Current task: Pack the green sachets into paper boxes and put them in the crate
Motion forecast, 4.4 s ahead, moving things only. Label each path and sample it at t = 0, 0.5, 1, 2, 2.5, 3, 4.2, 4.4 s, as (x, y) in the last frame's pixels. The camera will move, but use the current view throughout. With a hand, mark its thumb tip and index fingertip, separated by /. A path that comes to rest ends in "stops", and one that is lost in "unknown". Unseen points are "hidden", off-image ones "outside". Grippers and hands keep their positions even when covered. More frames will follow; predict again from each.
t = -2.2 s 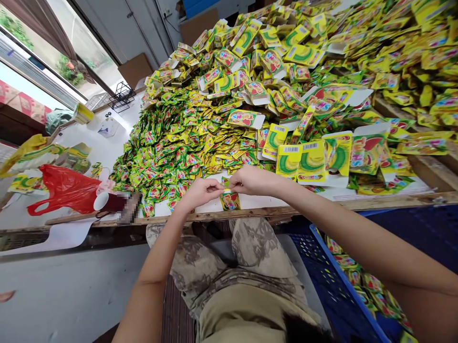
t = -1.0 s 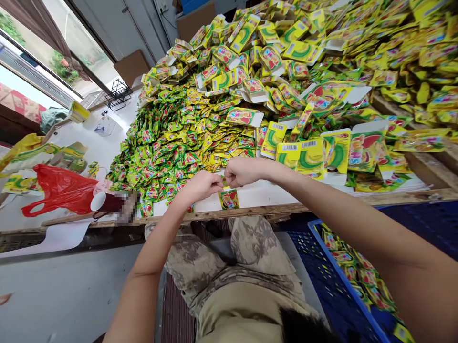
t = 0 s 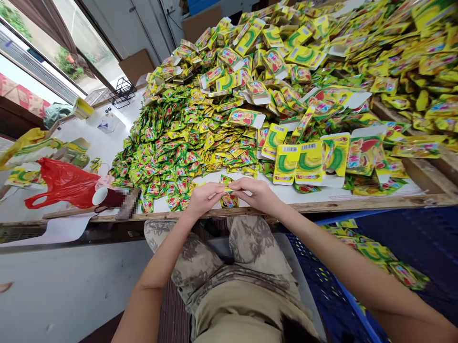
yellow watermelon-print paper box: (229, 198) (228, 198) (228, 194) (228, 193) (226, 192) (227, 189) (244, 193) (350, 232)
left hand: (224, 196)/(227, 192) (223, 199)/(226, 196) (227, 187)/(222, 183) (227, 185)/(224, 183) (224, 181)/(219, 178) (214, 178)/(212, 180) (246, 207)/(247, 184) (262, 222)/(259, 200)
right hand: (234, 194)/(228, 192) (235, 196)/(228, 195) (232, 189)/(230, 183) (230, 195)/(229, 182) (227, 192)/(227, 182) (227, 192)/(228, 179) (248, 198)/(245, 177) (337, 234)/(336, 218)

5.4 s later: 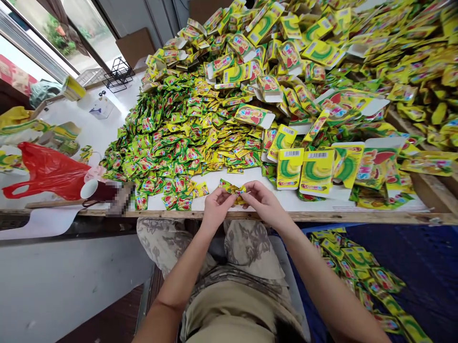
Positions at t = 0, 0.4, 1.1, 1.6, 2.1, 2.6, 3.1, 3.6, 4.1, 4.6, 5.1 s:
yellow paper box with barcode: (289, 168) (289, 168) (289, 168) (289, 168) (289, 168) (289, 168) (289, 168) (289, 168) (288, 166) (231, 191) (223, 187)
bunch of green and yellow sachets: (235, 192) (231, 203) (211, 198) (219, 198) (217, 199) (218, 204) (219, 195) (227, 199) (298, 200) (298, 198) (271, 195)
left hand: (238, 196)/(235, 195) (229, 203)/(224, 205) (211, 200)/(207, 199) (211, 193)/(208, 190) (203, 189)/(212, 190) (212, 190)/(216, 192) (206, 193)/(215, 182) (227, 197)/(231, 190) (285, 166)/(268, 161) (223, 188)/(233, 186) (233, 196)/(219, 181)
right hand: (241, 194)/(243, 191) (236, 201)/(243, 199) (230, 188)/(230, 186) (228, 201)/(233, 196) (221, 204)/(232, 203) (222, 210)/(231, 209) (221, 201)/(229, 203) (227, 201)/(227, 192) (288, 196)/(288, 192) (289, 192)/(292, 190) (262, 185)/(267, 191)

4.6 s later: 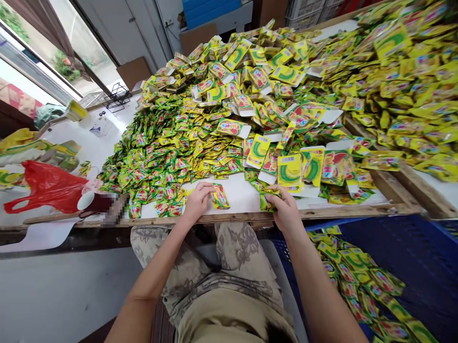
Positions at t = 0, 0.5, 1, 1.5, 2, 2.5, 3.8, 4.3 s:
yellow paper box with barcode: (217, 196) (211, 194) (209, 197) (210, 201) (205, 200) (202, 201) stops
bunch of green and yellow sachets: (268, 197) (249, 196) (239, 187) (232, 195) (227, 194) (222, 193) (220, 198) (218, 200)
left hand: (208, 193)/(217, 191) (220, 202)/(207, 188) (212, 206)/(209, 188) (213, 209)/(213, 191) (210, 202)/(204, 189) (202, 196)/(201, 194) stops
right hand: (264, 193)/(267, 192) (242, 189)/(247, 194) (235, 182)/(239, 181) (228, 195)/(232, 194) (225, 196)/(224, 192) (219, 194)/(219, 190) (215, 201)/(217, 197) (213, 198)/(217, 198)

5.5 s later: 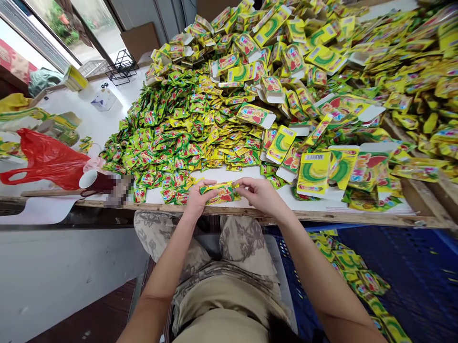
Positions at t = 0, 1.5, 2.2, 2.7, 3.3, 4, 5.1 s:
yellow paper box with barcode: (218, 192) (229, 192) (231, 195) stops
left hand: (218, 191)/(215, 183) (239, 197)/(234, 192) (239, 194)/(232, 192) (240, 190)/(235, 185) (242, 192)/(237, 188) (239, 191)/(235, 188) (232, 179)/(241, 183)
right hand: (236, 188)/(234, 190) (231, 181)/(231, 185) (234, 189)/(228, 186) (241, 183)/(237, 185) (240, 184)/(240, 185) (234, 189)/(229, 185) (234, 181)/(224, 179)

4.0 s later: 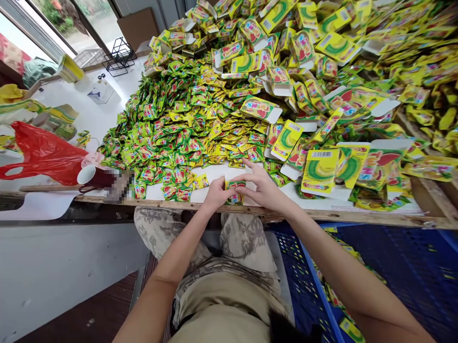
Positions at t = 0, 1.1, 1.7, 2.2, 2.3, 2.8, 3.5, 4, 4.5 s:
left hand: (241, 189)/(237, 185) (235, 177)/(244, 181) (232, 180)/(234, 179) (239, 179)/(235, 176) (238, 178)/(235, 177) (235, 180)/(234, 178) (234, 190)/(237, 187) (185, 192)/(175, 179) (219, 176)/(216, 169)
right hand: (237, 186)/(232, 182) (237, 178)/(226, 176) (240, 184)/(231, 176) (239, 178)/(235, 176) (239, 178)/(236, 177) (237, 179)/(235, 179) (240, 189)/(234, 185) (313, 209)/(307, 206) (239, 169)/(238, 164)

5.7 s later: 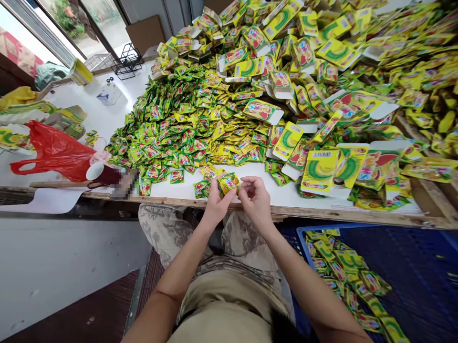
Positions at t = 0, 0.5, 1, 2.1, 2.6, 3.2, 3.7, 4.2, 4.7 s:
yellow paper box with open flap: (288, 141) (288, 141) (288, 141) (240, 188) (235, 207) (232, 212) (232, 207) (229, 207) (224, 205)
small stack of green and yellow sachets: (228, 184) (226, 190) (241, 188) (264, 192) (253, 176) (244, 189) (251, 186) (248, 186) (247, 196)
left hand: (234, 188)/(227, 176) (237, 193)/(234, 185) (242, 199)/(233, 177) (249, 200)/(246, 174) (242, 205)/(249, 203) (234, 198)/(247, 209) (218, 194)/(224, 193) (232, 206)/(225, 196) (224, 200)/(218, 196)
right hand: (239, 186)/(242, 181) (238, 189)/(232, 186) (240, 186)/(238, 183) (261, 192)/(256, 190) (252, 177)/(253, 172) (236, 186)/(244, 192) (243, 178)/(252, 189) (243, 182)/(246, 189) (243, 198)/(253, 197)

